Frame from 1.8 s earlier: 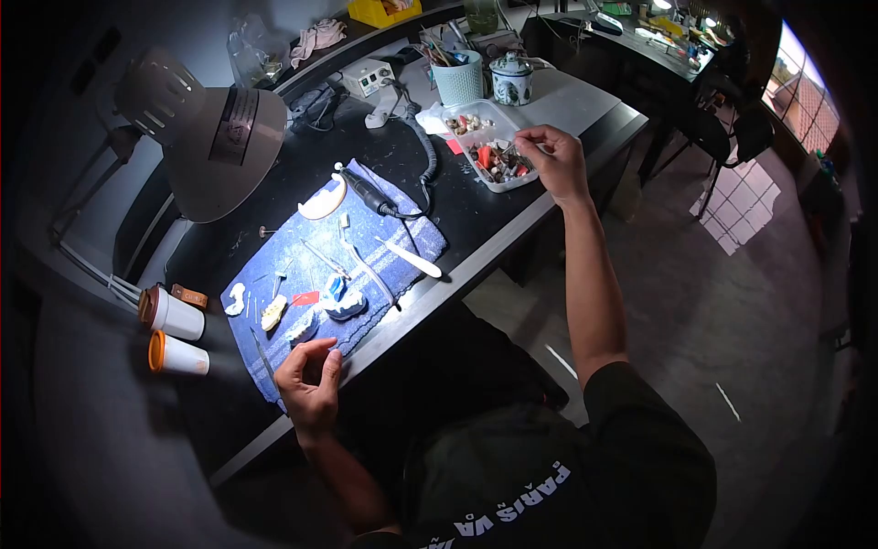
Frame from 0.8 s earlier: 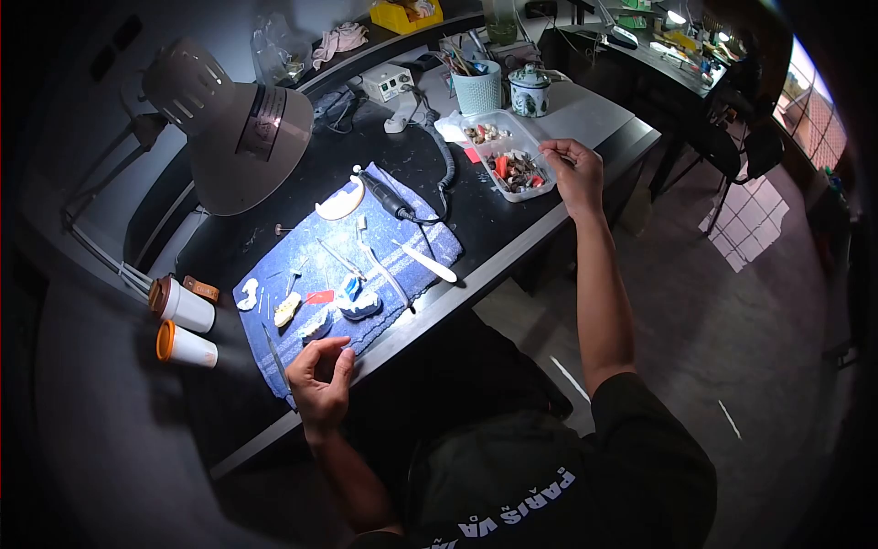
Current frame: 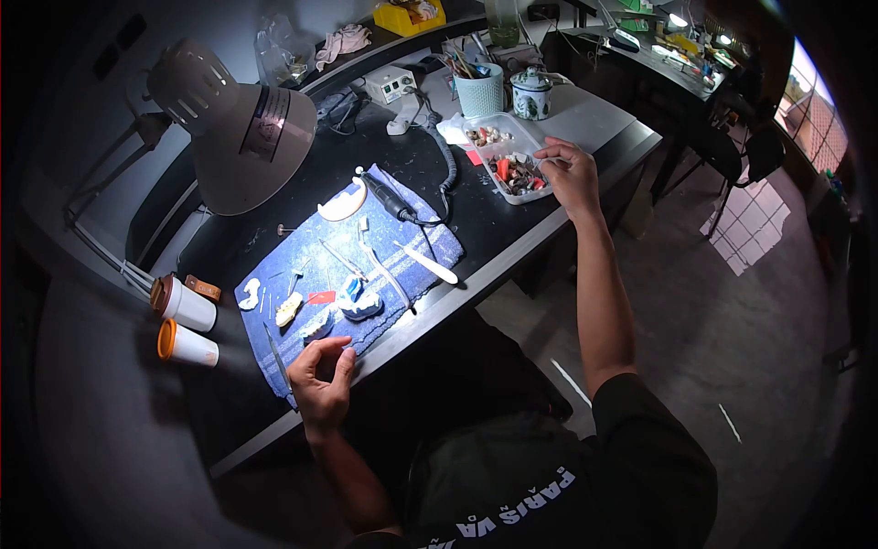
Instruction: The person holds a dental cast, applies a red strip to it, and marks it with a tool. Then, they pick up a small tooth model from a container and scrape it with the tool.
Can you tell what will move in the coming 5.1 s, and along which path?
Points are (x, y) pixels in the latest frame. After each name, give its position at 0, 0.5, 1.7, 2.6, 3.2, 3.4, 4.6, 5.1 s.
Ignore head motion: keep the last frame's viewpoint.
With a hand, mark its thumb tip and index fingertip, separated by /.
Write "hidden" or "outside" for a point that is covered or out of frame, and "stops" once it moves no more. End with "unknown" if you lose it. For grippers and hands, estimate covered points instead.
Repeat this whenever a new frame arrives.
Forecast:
right hand: (544, 165)/(537, 154) (523, 174)/(521, 168) (544, 163)/(540, 174) (536, 167)/(534, 158) (528, 174)/(524, 170) (528, 174)/(528, 173) (536, 155)/(536, 158) (531, 163)/(533, 163)

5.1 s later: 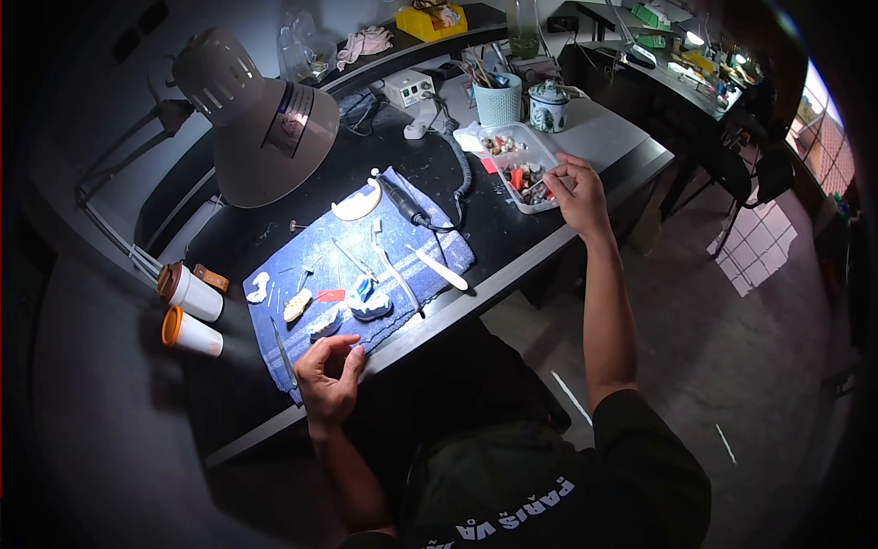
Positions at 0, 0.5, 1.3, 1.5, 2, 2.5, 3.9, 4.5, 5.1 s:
small white tooth model: hidden hidden hidden hidden hidden hidden hidden (481, 139) (363, 296)
right hand: (545, 175)/(547, 175) (553, 171)/(557, 173) (549, 171)/(551, 177) (549, 173)/(551, 178) (553, 171)/(554, 175) (552, 172)/(554, 178) (516, 133)/(518, 132) (479, 143)/(483, 142) (371, 298)/(365, 290)

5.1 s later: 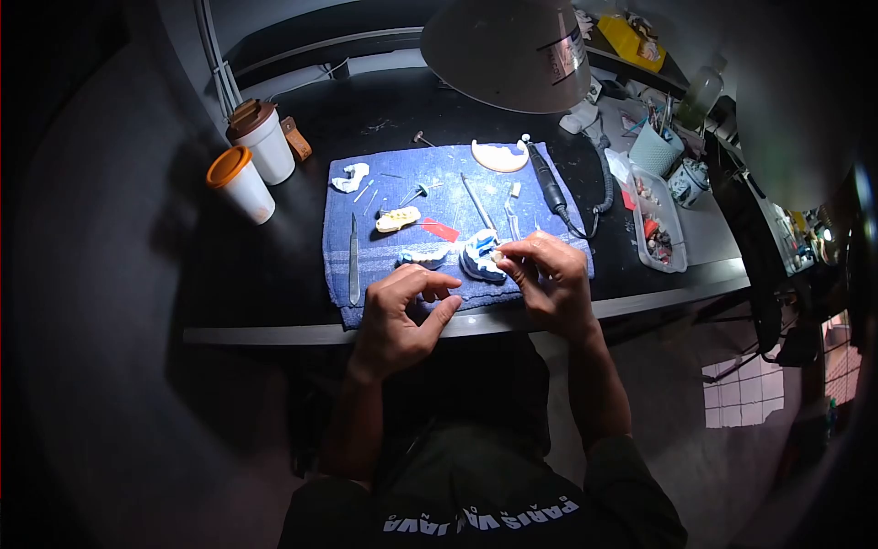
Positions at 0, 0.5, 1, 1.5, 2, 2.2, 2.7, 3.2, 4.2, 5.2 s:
small white tooth model: (497, 255) (562, 220) (460, 276) (443, 292) stops
thin metal dental tool: hidden hidden hidden hidden hidden hidden (498, 297) (458, 287) stops
left hand: (454, 301)/(454, 287) (455, 300)/(453, 286) (452, 295)/(451, 277) (442, 298)/(441, 283) (446, 300)/(442, 285) (445, 302)/(440, 282) (452, 302)/(440, 284) (448, 299)/(439, 275) (451, 299)/(442, 285) (446, 298)/(440, 275)
right hand: (502, 262)/(503, 251) (560, 227)/(561, 220) (472, 284)/(471, 270) (496, 309)/(496, 297) (542, 316)/(545, 307) (542, 314)/(545, 303) (492, 304)/(515, 299) (467, 298)/(469, 288) stops

